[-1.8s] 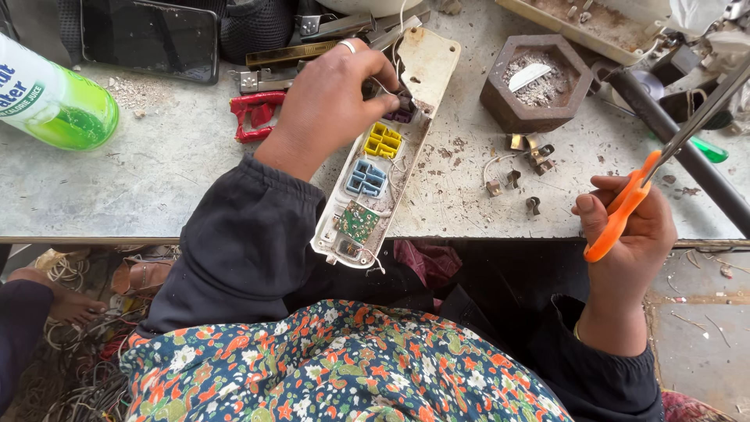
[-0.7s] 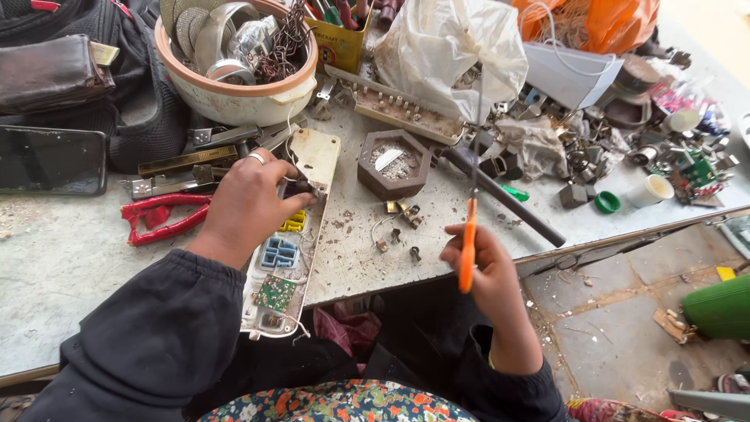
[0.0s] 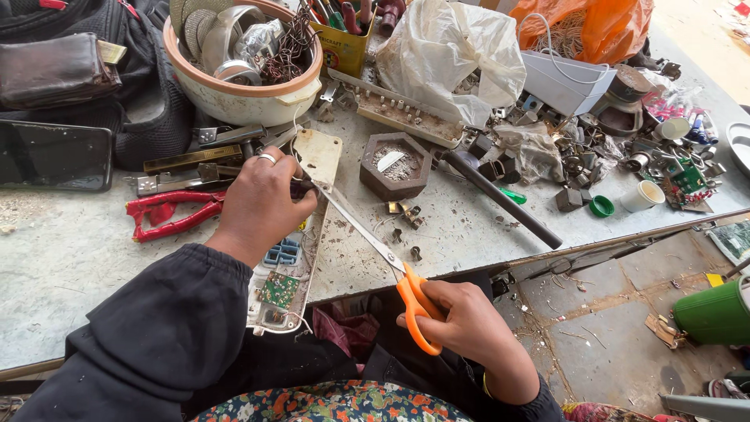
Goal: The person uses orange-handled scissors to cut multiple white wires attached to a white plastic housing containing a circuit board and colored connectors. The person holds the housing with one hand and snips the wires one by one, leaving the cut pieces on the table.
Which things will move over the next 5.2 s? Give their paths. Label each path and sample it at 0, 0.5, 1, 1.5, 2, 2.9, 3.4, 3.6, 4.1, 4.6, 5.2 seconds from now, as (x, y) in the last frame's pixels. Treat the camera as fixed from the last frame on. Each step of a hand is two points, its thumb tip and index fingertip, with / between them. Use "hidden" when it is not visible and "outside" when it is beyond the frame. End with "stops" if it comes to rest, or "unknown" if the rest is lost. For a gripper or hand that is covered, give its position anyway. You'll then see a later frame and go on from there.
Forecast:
orange-handled scissors: (401, 270) (399, 272) (403, 272) (412, 262) (407, 265) (404, 266) (407, 264) (407, 265) (406, 265) (377, 272) (350, 253)
white power strip housing with colored connectors: (292, 230) (295, 230) (292, 231) (294, 234) (295, 236) (290, 238) (292, 230) (288, 232) (289, 230) (298, 248) (298, 248)
small metal contact with white wire: (300, 184) (302, 183) (307, 186) (313, 190) (297, 164) (289, 169) (303, 179) (300, 178) (297, 175) (289, 151) (303, 164)
left hand: (312, 193)/(294, 180) (314, 188)/(297, 179) (309, 189)/(300, 181) (310, 182)/(301, 184) (284, 155)/(283, 152) (290, 174)/(282, 165) (306, 195)/(299, 169) (303, 188)/(298, 172) (295, 181)/(284, 159) (286, 159)/(290, 144) (300, 167)/(304, 161)
right hand: (406, 320)/(431, 311) (401, 319)/(424, 308) (411, 317)/(432, 309) (430, 306)/(446, 296) (422, 304)/(438, 299) (418, 305)/(431, 298) (417, 303)/(435, 299) (419, 305)/(435, 299) (418, 307)/(437, 301) (416, 313)/(373, 315) (402, 267)/(347, 305)

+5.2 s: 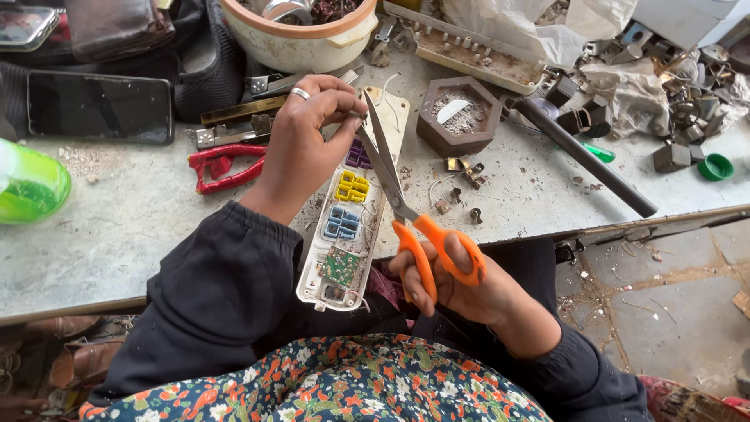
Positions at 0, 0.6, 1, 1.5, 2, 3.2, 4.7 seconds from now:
orange-handled scissors: (404, 213) (394, 183) (394, 181) (393, 174) (393, 176) (408, 185) (481, 257)
small metal contact with white wire: (360, 114) (366, 136) (366, 130) (376, 139) (379, 137) (370, 124) (356, 122)
left hand: (356, 117)/(361, 110) (361, 140)/(368, 134) (363, 139)/(368, 121) (370, 146)/(379, 131) (378, 143)/(380, 130) (372, 138)/(373, 113) (359, 127)/(352, 121)
right hand: (461, 234)/(398, 267) (448, 185)/(380, 232) (429, 196)/(388, 233) (444, 179)/(384, 228) (433, 194)/(387, 231) (444, 228)/(406, 235) (483, 305)/(498, 282)

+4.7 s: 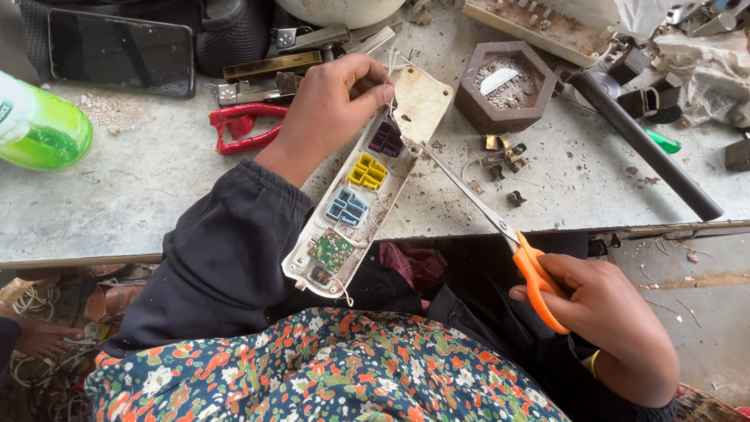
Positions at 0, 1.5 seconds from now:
orange-handled scissors: (516, 240) (639, 194)
small metal contact with white wire: (388, 84) (380, 59)
left hand: (391, 90)/(385, 83) (384, 79)/(372, 66)
right hand: (512, 291)/(530, 268) (546, 253)/(559, 223)

